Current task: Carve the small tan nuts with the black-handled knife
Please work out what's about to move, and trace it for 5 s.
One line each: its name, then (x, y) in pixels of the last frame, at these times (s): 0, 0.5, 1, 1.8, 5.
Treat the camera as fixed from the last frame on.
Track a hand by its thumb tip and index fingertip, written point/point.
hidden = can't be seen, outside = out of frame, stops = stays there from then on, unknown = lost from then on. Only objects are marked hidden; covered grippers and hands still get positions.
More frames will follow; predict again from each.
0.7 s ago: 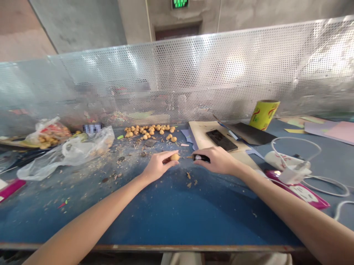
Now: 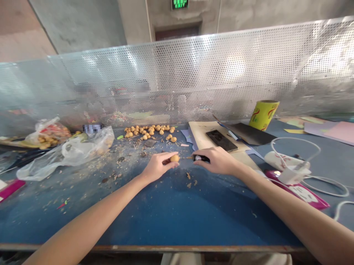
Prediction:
black-handled knife: (200, 158) (200, 159) (200, 159) (214, 143) hidden
right hand: (196, 161)/(193, 158) (197, 162)/(193, 158) (197, 163)/(193, 159) (208, 146)/(211, 144) unknown

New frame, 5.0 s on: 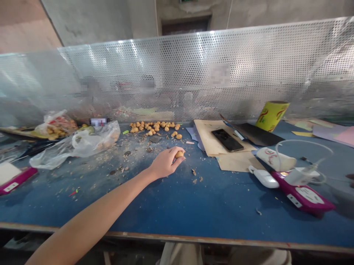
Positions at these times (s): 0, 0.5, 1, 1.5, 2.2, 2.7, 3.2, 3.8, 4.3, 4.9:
small tan nut: (179, 155) (180, 154) (178, 152) (177, 156) (177, 154) (178, 153) (178, 154) (175, 157) (174, 158) (172, 155)
black-handled knife: hidden hidden hidden (202, 131) (214, 146) (200, 144) (221, 153) (208, 153) stops
left hand: (183, 158)/(184, 153) (184, 158)/(184, 153) (179, 155)/(182, 153) (179, 157)/(182, 157) (183, 157)/(184, 150) (183, 157)/(184, 151) (183, 158)/(184, 153) (183, 160)/(182, 159) (181, 158)/(179, 161) (180, 154)/(179, 155)

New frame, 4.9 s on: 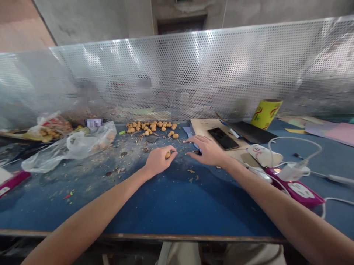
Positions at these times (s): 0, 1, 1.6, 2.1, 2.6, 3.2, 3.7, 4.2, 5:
small pale pink packet: (185, 141) (185, 141) (185, 142) (185, 141) (186, 141) (182, 139) (184, 148) (186, 153) (182, 155)
right hand: (189, 152)/(186, 143) (186, 141)/(186, 139) (184, 142)/(186, 141) (185, 141)/(184, 139) (184, 142)/(185, 142) (183, 137)/(183, 141) (186, 145)/(185, 150) (188, 149)/(186, 156) (186, 155)/(184, 157)

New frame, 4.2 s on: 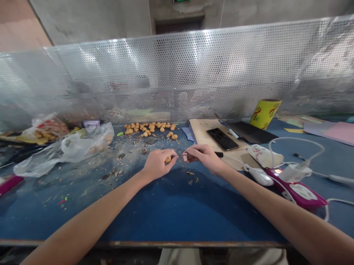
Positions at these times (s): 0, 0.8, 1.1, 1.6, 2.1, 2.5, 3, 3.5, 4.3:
right hand: (188, 150)/(185, 157) (185, 157)/(183, 159) (184, 158)/(184, 162) (185, 158)/(182, 159) (186, 156)/(183, 158) (187, 156)/(184, 158) (188, 156)/(186, 159) (188, 155)/(186, 158) (191, 151)/(187, 153)

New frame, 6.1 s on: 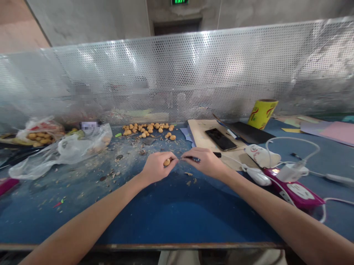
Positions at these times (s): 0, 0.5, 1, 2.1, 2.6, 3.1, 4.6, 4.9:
small tan nut: (167, 162) (166, 160) (168, 161) (175, 164) (174, 159) stops
small pale pink packet: (182, 158) (185, 147) (183, 152) stops
left hand: (177, 161)/(176, 164) (176, 159)/(175, 160) (177, 161)/(177, 160) (180, 168)/(179, 166) (178, 161)/(179, 161) (177, 163)/(175, 156) (177, 161)/(177, 159) (178, 163)/(177, 159)
right hand: (185, 159)/(180, 159) (190, 149)/(184, 144) (184, 159)/(180, 160) (185, 160)/(181, 162) (188, 159)/(181, 160) (184, 159)/(184, 166) (185, 155)/(184, 163) (185, 158)/(183, 164)

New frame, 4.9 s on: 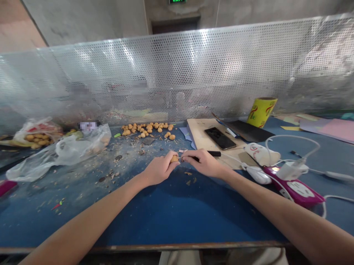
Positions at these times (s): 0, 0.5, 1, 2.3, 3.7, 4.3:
left hand: (178, 163)/(177, 159) (177, 164)/(175, 158) (178, 167)/(175, 160) (178, 162)/(174, 157) (177, 161)/(180, 151) (178, 165)/(179, 157)

